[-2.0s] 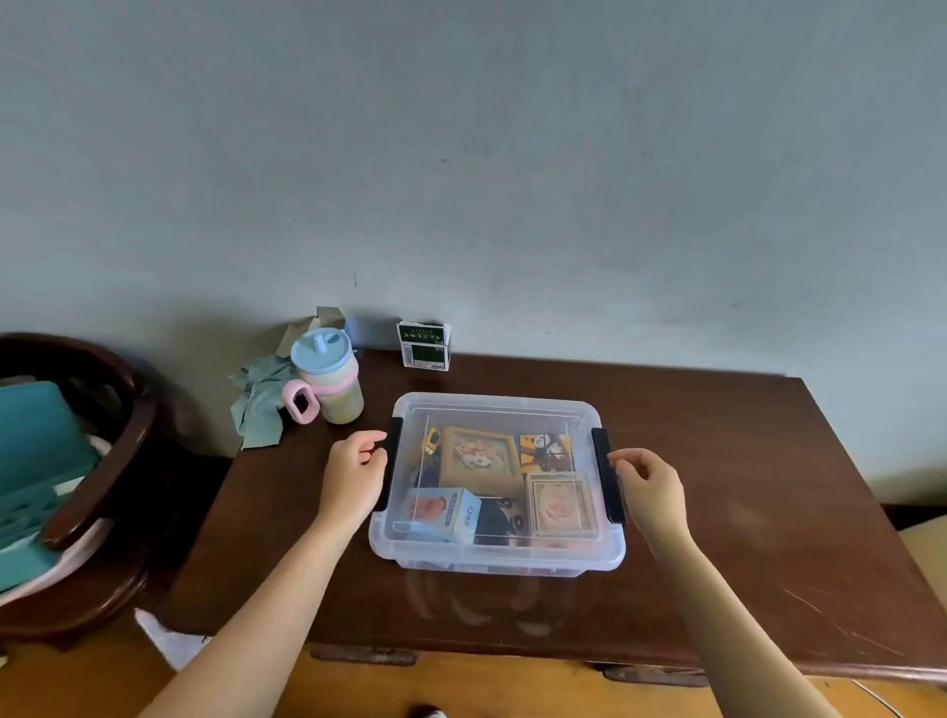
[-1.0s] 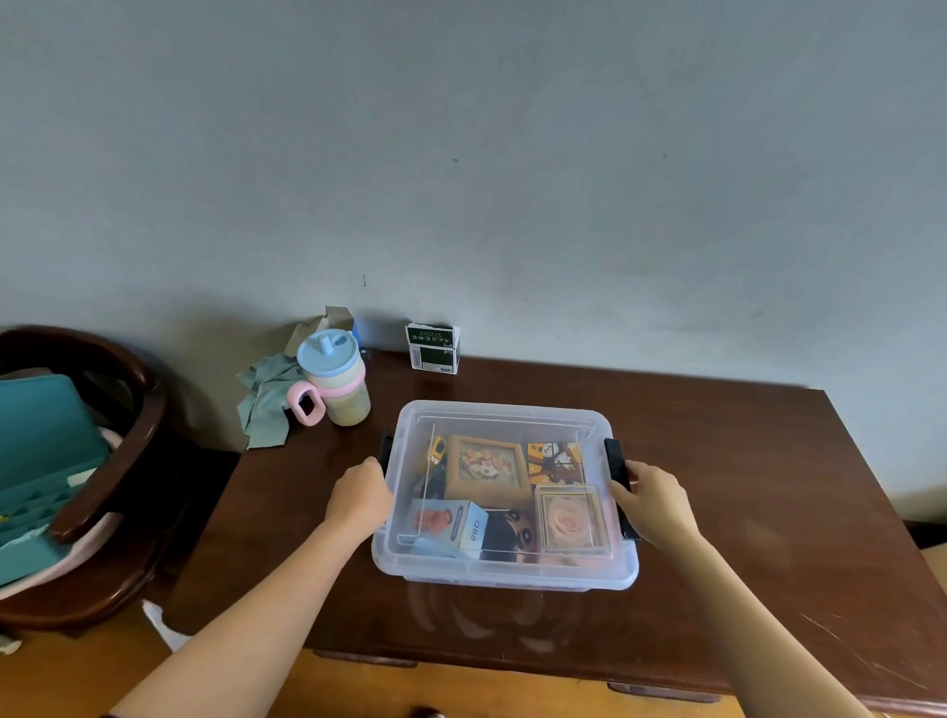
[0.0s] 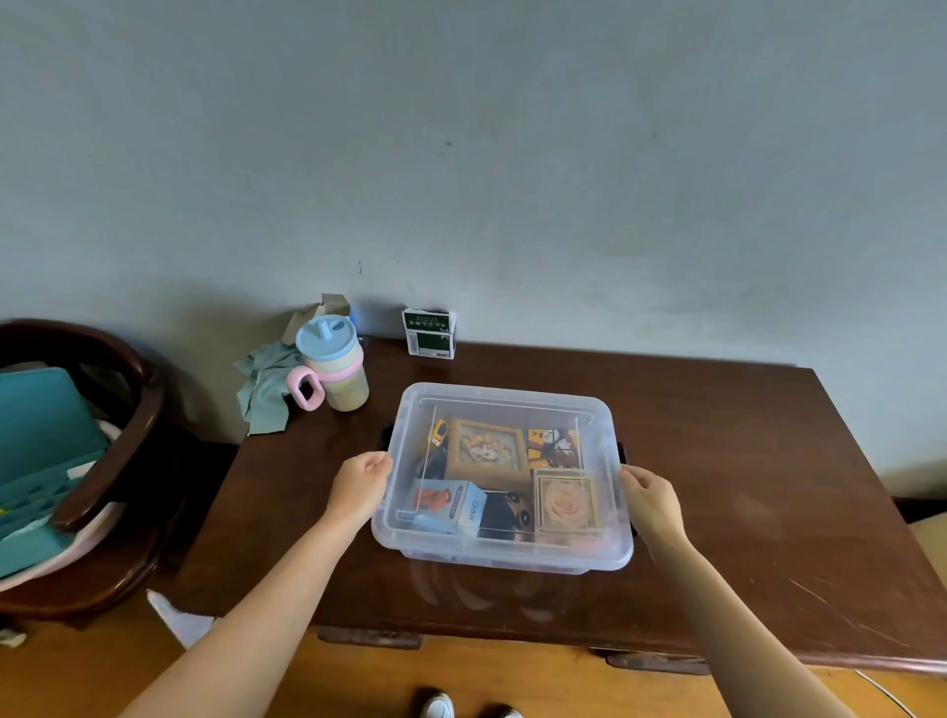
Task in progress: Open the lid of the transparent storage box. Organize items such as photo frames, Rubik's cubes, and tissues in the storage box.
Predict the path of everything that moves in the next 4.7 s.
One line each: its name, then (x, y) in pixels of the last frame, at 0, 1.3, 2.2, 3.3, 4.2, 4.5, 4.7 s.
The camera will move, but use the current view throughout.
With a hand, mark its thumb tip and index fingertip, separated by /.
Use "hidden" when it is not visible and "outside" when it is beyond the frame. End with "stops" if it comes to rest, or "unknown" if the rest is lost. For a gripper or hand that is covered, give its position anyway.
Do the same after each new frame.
clear plastic lid: (503, 471) (524, 355) (698, 425) (780, 517) stops
left hand: (386, 460)/(394, 473) (398, 344)/(448, 355) (655, 440)/(654, 409) (729, 554)/(720, 557) (526, 405)/(548, 406) (447, 435)/(455, 434) (460, 454)/(451, 440)
right hand: (623, 480)/(606, 490) (605, 412)/(597, 397) (759, 533)/(755, 555) (834, 614)/(825, 632) (626, 436)/(618, 451) (560, 434)/(557, 441) (552, 445)/(562, 452)

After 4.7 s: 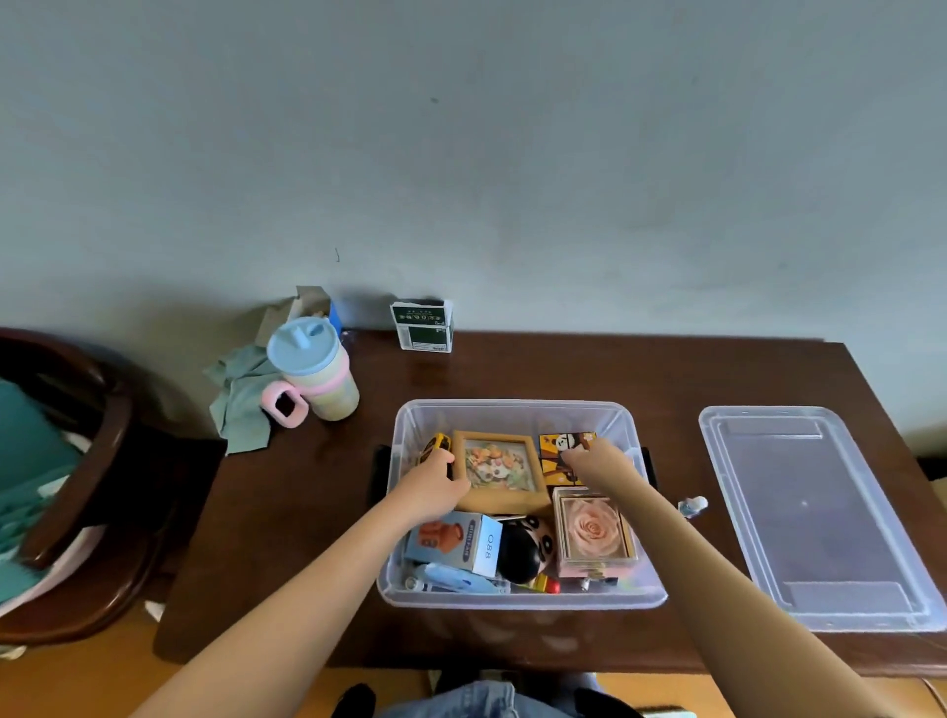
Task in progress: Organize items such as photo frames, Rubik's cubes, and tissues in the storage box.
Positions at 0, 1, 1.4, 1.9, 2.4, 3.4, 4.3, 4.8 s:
wooden photo frame: (497, 469) (482, 467) (484, 458) (472, 439) stops
panda-print puzzle cube: (564, 457) (536, 444) (492, 543) (471, 543) (464, 539) (449, 546) stops
blue wet wipes pack: hidden (558, 459) (558, 459) (558, 459) (558, 459) (509, 471) (552, 505) (548, 510)
white handheld fan: hidden hidden hidden (579, 471) (573, 485) (555, 541) (504, 573) (504, 573)
small clear bottle with white cap: (692, 506) (692, 506) (692, 506) (692, 506) (692, 506) (692, 506) (692, 506) (635, 397)
left hand: (467, 473)/(456, 453) (463, 443)/(462, 413) (504, 414)/(512, 431) (509, 475)/(519, 472) (505, 483)/(509, 479) (527, 412)/(529, 415) (556, 472)/(556, 467) (547, 476)/(548, 484)
right hand: (570, 455)/(580, 461) (561, 432)/(557, 443) (518, 492)/(514, 481) (573, 447)/(574, 455) (537, 482)/(548, 478) (506, 481)/(509, 487) (694, 501)/(697, 501) (642, 394)/(646, 392)

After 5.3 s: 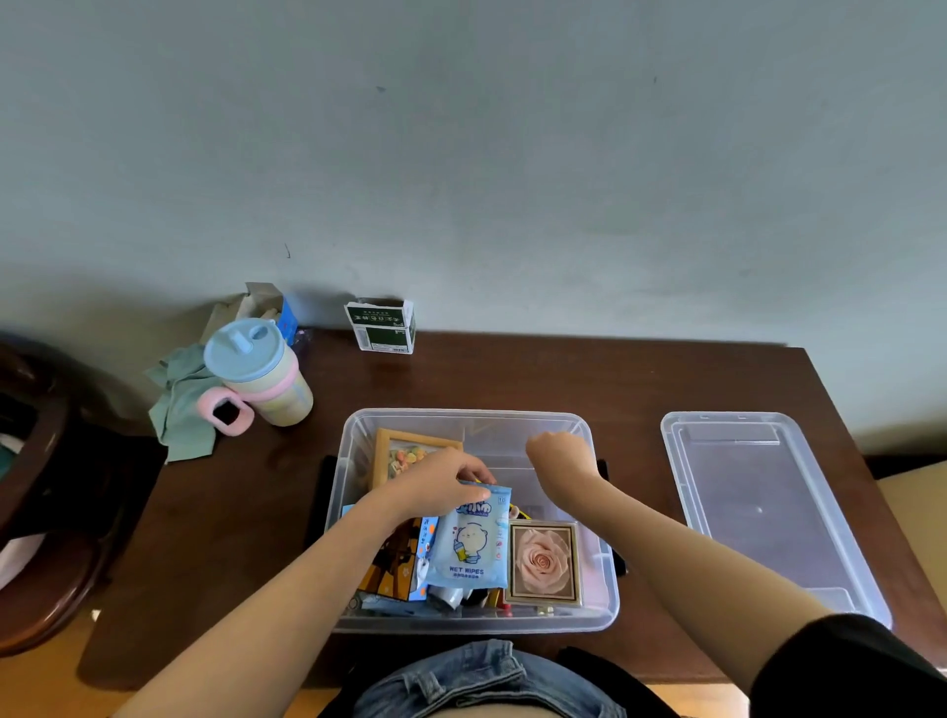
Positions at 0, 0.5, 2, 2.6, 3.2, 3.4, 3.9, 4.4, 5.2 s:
blue wet wipes pack: (472, 536) (470, 535) (473, 536) (472, 537) (472, 537) (473, 537) (482, 494) (482, 467) (482, 467)
small clear bottle with white cap: (557, 441) (532, 463) (547, 456) stops
left hand: (488, 485)/(496, 487) (485, 485)/(492, 488) (475, 487)/(486, 479) (474, 487)/(484, 477) (474, 486)/(484, 476) (474, 487)/(484, 477) (524, 448)/(527, 461) (557, 450)/(543, 460) (558, 456)/(544, 456)
right hand: (558, 458)/(540, 456) (551, 452)/(538, 450) (511, 477)/(510, 480) (510, 486)/(515, 504) (517, 479)/(521, 501) (511, 481)/(520, 495) (609, 434)/(596, 429) (606, 458)/(593, 454) (597, 461)/(580, 461)

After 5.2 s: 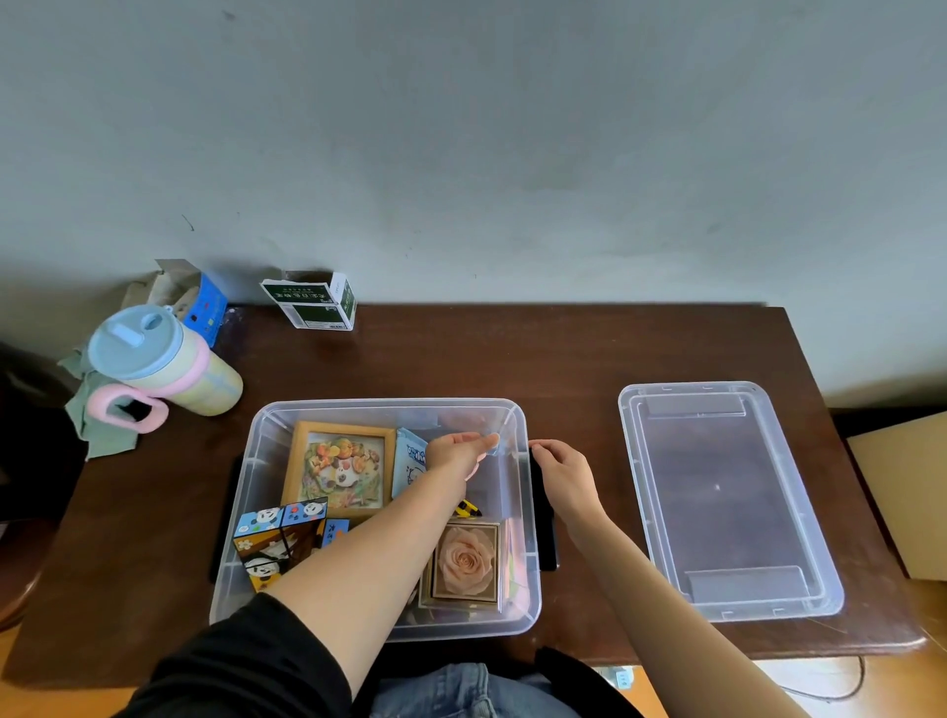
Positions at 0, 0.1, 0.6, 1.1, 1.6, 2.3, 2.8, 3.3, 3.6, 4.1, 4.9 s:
wooden photo frame: (342, 469) (342, 469) (342, 469) (342, 469) (339, 473) (344, 469) (328, 469) (354, 473) (352, 479) (362, 475) (375, 478)
blue wet wipes pack: (410, 460) (410, 460) (410, 460) (410, 460) (395, 466) (385, 487) (352, 506) (284, 569) (211, 636) stops
green and white Belkin box: hidden hidden hidden hidden hidden hidden hidden hidden (326, 444) (326, 444) (342, 430)
left hand: (500, 439)/(485, 441) (500, 440)/(487, 441) (477, 442)/(476, 441) (356, 440)/(364, 442) (318, 457)/(311, 462) (328, 477)/(312, 419) (315, 448)/(308, 428) (334, 477)/(345, 448) (298, 422)/(317, 440) (309, 458)/(310, 470) (331, 454)/(335, 456)
right hand: (538, 446)/(520, 446) (539, 446)/(522, 445) (563, 428)/(550, 418) (433, 468)/(444, 483) (386, 484)/(423, 491) (444, 469)/(448, 476) (453, 434)/(449, 441) (406, 475)/(400, 451) (417, 496)/(393, 465) (430, 490)/(406, 464) (417, 492)/(409, 475)

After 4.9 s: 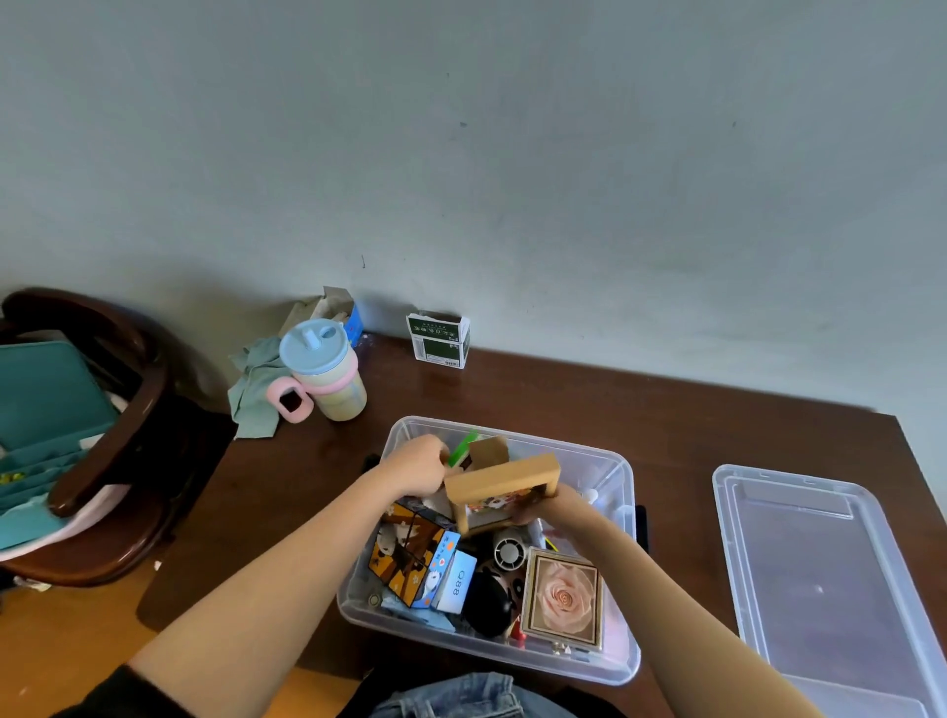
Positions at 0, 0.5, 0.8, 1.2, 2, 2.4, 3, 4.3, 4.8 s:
wooden photo frame: (502, 493) (437, 487) (459, 475) stops
blue wet wipes pack: (518, 525) (518, 525) (518, 525) (518, 525) hidden hidden (574, 518) (518, 515) (519, 501)
green and white Belkin box: (460, 450) (447, 398) (442, 376) (520, 443) (566, 500) (580, 500) (627, 481) (535, 476) (547, 474)
left hand: (448, 470)/(449, 473) (426, 389)/(427, 378) (408, 356)/(411, 343) (492, 422)/(488, 389) (568, 480)/(562, 460) (566, 426)/(573, 444) (538, 514)/(537, 510) (495, 501)/(500, 507) (513, 496)/(527, 469)
right hand: (517, 522)/(513, 504) (470, 521)/(475, 487) (500, 511)/(495, 497) (532, 496)/(555, 416) (580, 491)/(597, 431) (598, 480)/(611, 485) (658, 453)/(660, 462) (549, 493)/(543, 479) (592, 467)/(579, 466)

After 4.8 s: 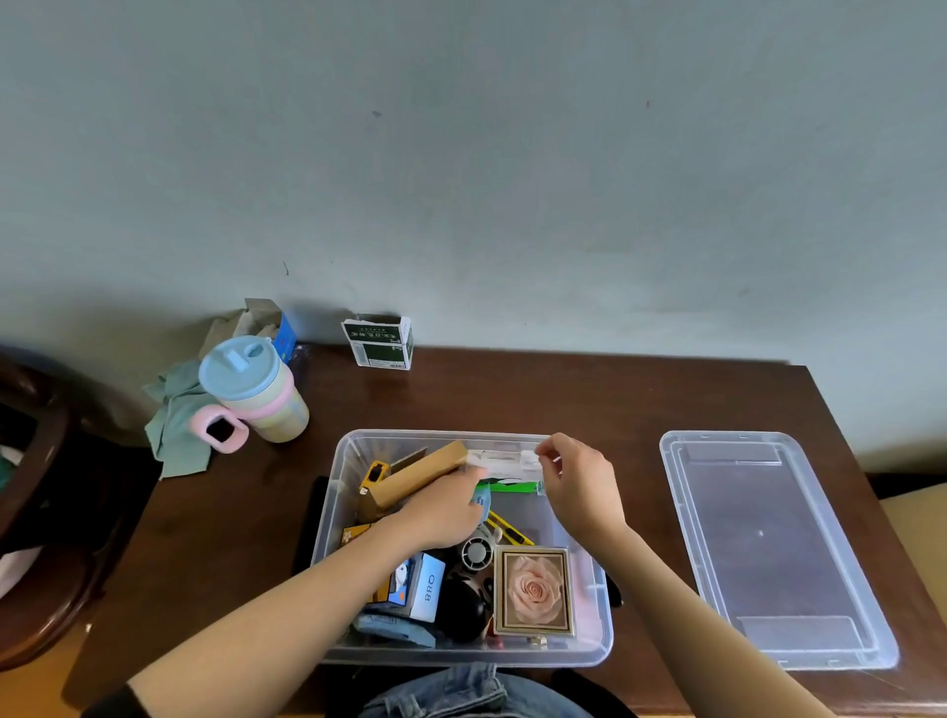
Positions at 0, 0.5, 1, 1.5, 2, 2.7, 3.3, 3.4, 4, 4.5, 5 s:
pink rose display box: (534, 591) (534, 591) (526, 597) (464, 544) (454, 532) (449, 537) stops
left hand: (475, 495)/(486, 466) (489, 535)/(489, 531) (461, 552)/(476, 530) (456, 448)/(473, 452) (474, 522)/(477, 480) (460, 528)/(461, 489) (460, 532)/(467, 488) (459, 533)/(466, 490) stops
right hand: (549, 455)/(536, 455) (498, 545)/(523, 540) (491, 580)/(501, 552) (457, 490)/(452, 513) (553, 548)/(553, 555) (557, 535)/(543, 531) (547, 513)/(536, 521) (546, 517)/(535, 522) (539, 576)/(531, 562) (549, 502)/(536, 498) (543, 513)/(529, 521)

